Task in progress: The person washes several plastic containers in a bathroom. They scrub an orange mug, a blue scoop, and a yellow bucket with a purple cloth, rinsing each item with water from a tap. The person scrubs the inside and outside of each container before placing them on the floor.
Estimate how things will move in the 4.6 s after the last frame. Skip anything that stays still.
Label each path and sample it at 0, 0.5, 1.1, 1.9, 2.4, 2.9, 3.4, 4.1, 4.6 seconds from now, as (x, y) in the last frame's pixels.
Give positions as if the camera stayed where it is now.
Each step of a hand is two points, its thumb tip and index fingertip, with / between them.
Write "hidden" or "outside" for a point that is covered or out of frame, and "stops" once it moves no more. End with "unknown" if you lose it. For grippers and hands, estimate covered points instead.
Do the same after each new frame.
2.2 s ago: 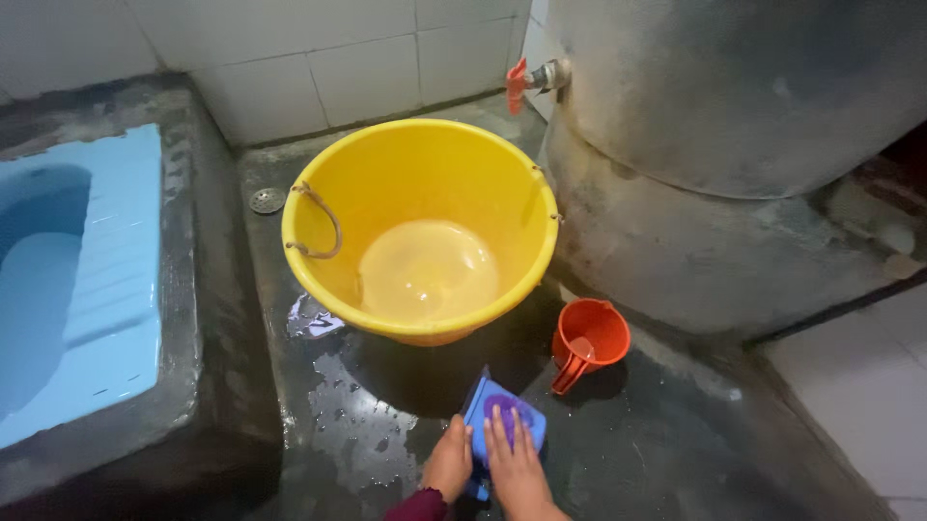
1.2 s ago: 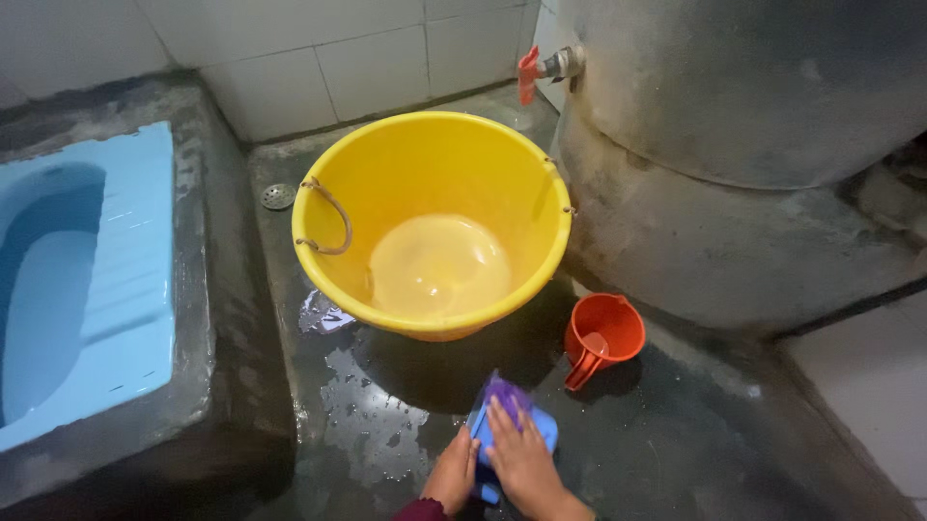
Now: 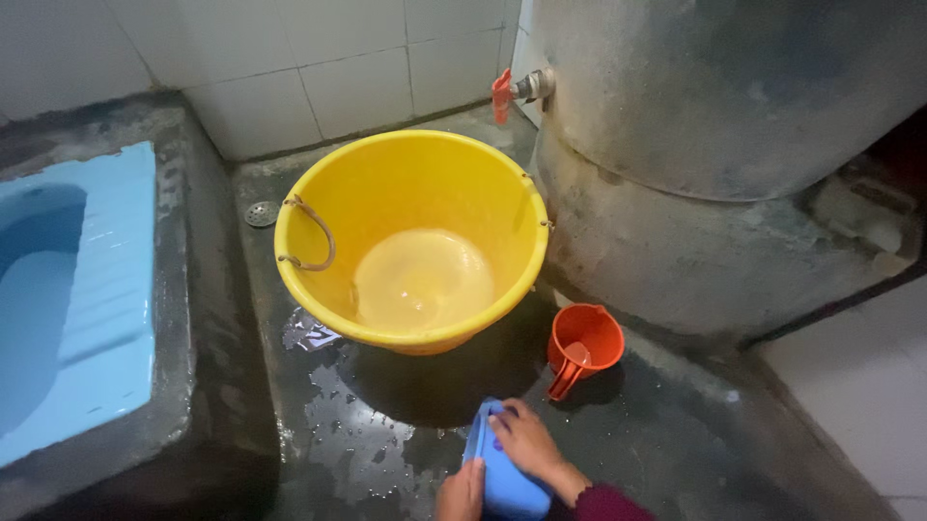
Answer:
blue plastic scoop: (505, 463) (496, 459) (506, 454) (511, 459) (620, 429) (671, 417) stops
purple scrubbing cloth: (503, 428) (531, 437) (514, 456) (536, 419) (670, 429) (714, 428) (678, 394) (544, 406) (496, 451)
yellow bucket with orange base: (413, 242) (413, 242) (413, 242) (413, 242) (413, 242) (418, 286) (486, 372) (455, 403) (451, 413)
left hand: (480, 460)/(483, 462) (477, 460)/(485, 466) (478, 464)/(477, 444) (490, 493)/(499, 441) (504, 410)/(498, 360) (387, 292)/(383, 310) (297, 410)/(322, 423) (354, 448)/(366, 452) (390, 398)/(374, 361)
right hand: (492, 421)/(493, 417) (491, 443)/(505, 419) (480, 486)/(495, 440) (528, 433)/(538, 429) (644, 436)/(657, 446) (695, 421)/(702, 427) (665, 392)/(653, 383) (526, 432)/(522, 395) (486, 493)/(478, 433)

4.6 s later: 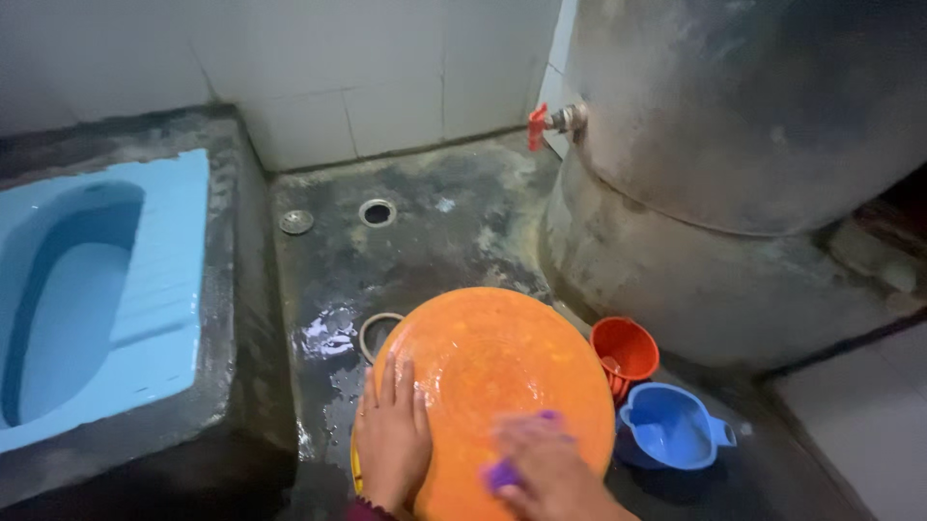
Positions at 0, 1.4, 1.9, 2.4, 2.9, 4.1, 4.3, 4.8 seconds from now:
purple scrubbing cloth: (519, 453) (438, 320) (463, 285) (486, 279) (511, 279) (535, 236) (591, 163) (449, 426)
left hand: (420, 395)/(406, 359) (415, 388)/(394, 355) (412, 388)/(389, 353) (412, 388)/(389, 353) (411, 391)/(389, 356) (411, 387)/(390, 351) stops
right hand: (507, 492)/(502, 434) (439, 344)/(427, 340) (465, 297)/(464, 285) (479, 291)/(477, 275) (510, 288)/(512, 270) (545, 229)/(543, 226) (603, 152)/(594, 147) (476, 447)/(457, 400)

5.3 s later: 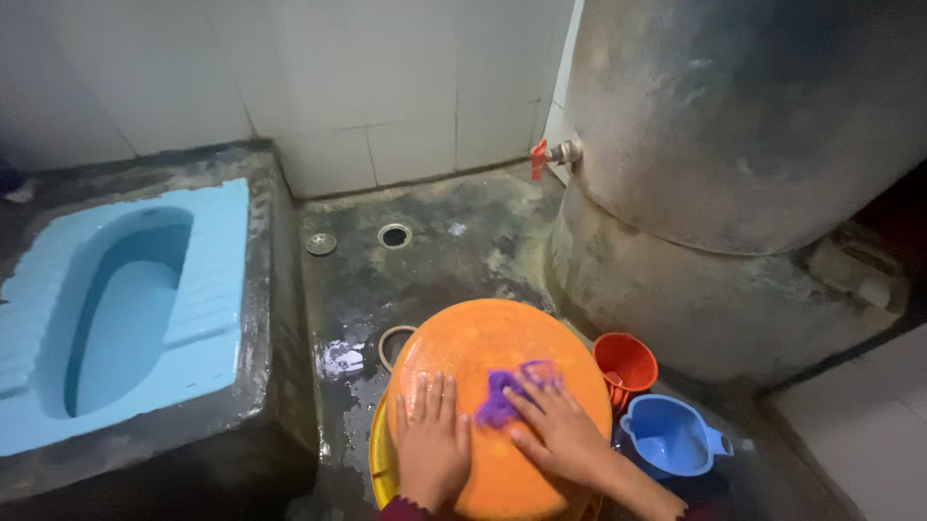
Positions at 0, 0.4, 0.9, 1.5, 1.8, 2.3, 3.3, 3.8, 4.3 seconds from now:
purple scrubbing cloth: (511, 394) (541, 349) (483, 417) (488, 407) (499, 405) (490, 416) (526, 349) (492, 402) (539, 456)
right hand: (514, 436)/(508, 394) (534, 363)/(527, 358) (491, 409)/(490, 388) (499, 393)/(501, 388) (505, 425)/(494, 390) (504, 433)/(494, 396) (521, 385)/(517, 366) (507, 416)/(492, 394) (553, 464)/(540, 422)

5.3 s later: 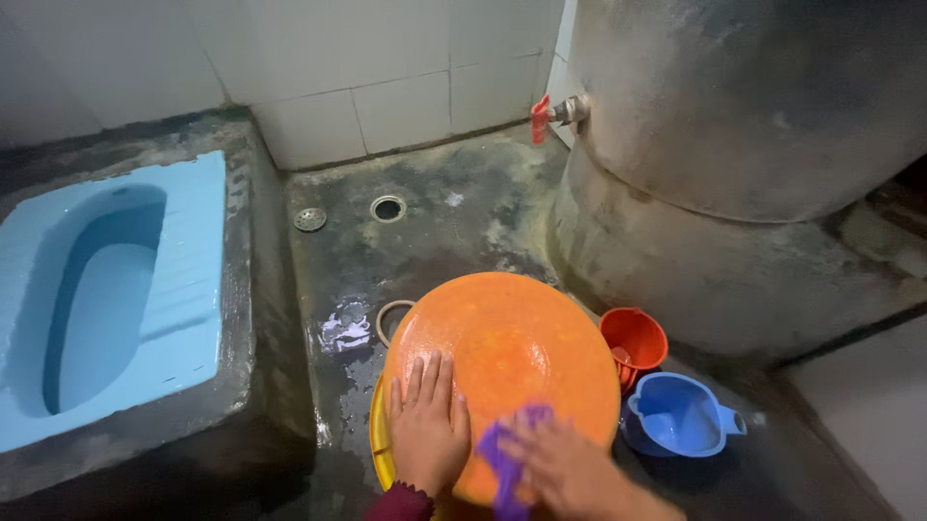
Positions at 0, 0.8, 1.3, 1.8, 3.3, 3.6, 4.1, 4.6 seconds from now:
purple scrubbing cloth: (510, 454) (441, 341) (413, 332) (454, 367) (506, 364) (489, 407) (479, 427) (484, 392)
left hand: (457, 396)/(443, 359) (448, 393)/(411, 351) (462, 393)/(415, 353) stops
right hand: (530, 456)/(508, 415) (452, 364)/(450, 351) (434, 354)/(424, 338) (472, 379)/(454, 346) (510, 394)/(502, 355) (500, 421)/(486, 380) (495, 443)/(481, 404) (498, 413)/(488, 379)

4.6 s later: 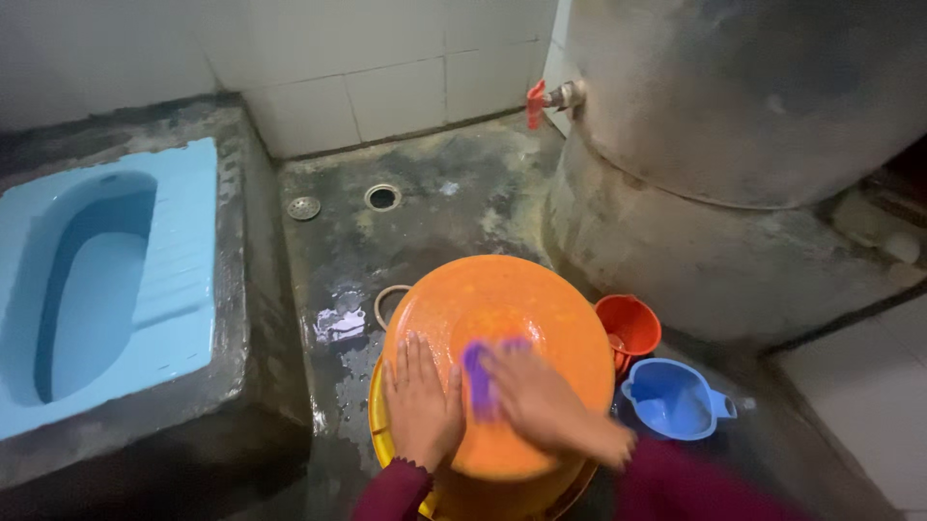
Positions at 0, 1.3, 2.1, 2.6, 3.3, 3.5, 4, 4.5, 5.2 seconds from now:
purple scrubbing cloth: (485, 375) (557, 297) (515, 361) (508, 338) (525, 383) (555, 358) (534, 394) (520, 391) (525, 388)
right hand: (499, 396)/(489, 362) (540, 322)/(551, 284) (522, 359)/(520, 337) (566, 315)/(567, 300) (537, 400)/(524, 376) (555, 376)/(544, 352) (532, 402)/(531, 379) (524, 406)/(518, 398) (537, 399)/(533, 389)

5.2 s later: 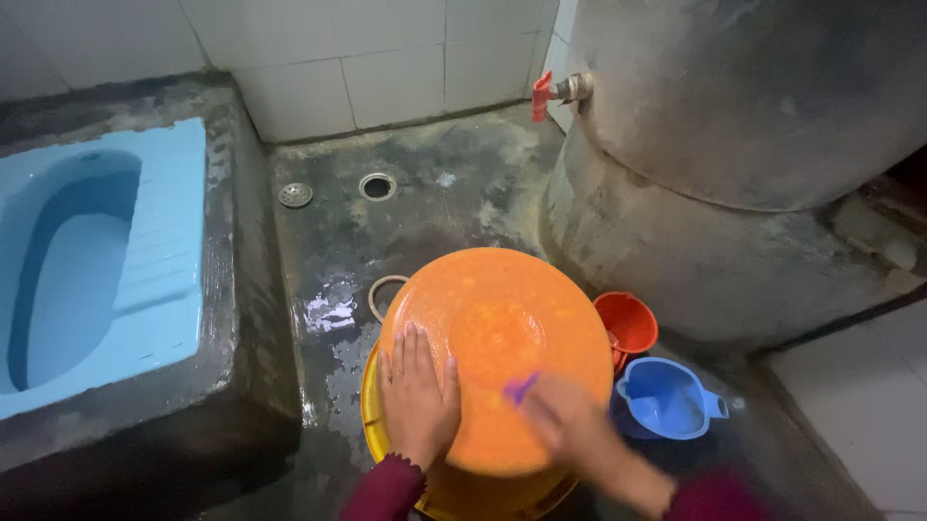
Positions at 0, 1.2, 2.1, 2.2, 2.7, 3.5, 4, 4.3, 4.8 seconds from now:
purple scrubbing cloth: (521, 389) (581, 329) (551, 375) (529, 426) (519, 420) (601, 339) (498, 357) (546, 314) (514, 290)
left hand: (449, 362)/(416, 330) (446, 367)/(415, 335) (447, 365)/(413, 332) (448, 365)/(415, 332) (446, 364)/(414, 332) (445, 361)/(414, 330) (340, 418)/(338, 419) (375, 431)/(363, 448) (362, 412)/(358, 425)
right hand: (533, 401)/(529, 391) (561, 340)/(567, 340) (558, 411)/(543, 380) (552, 444)/(526, 415) (540, 424)/(521, 413) (610, 334)/(598, 316) (516, 362)/(501, 353) (547, 337)/(540, 312) (516, 306)/(505, 281)

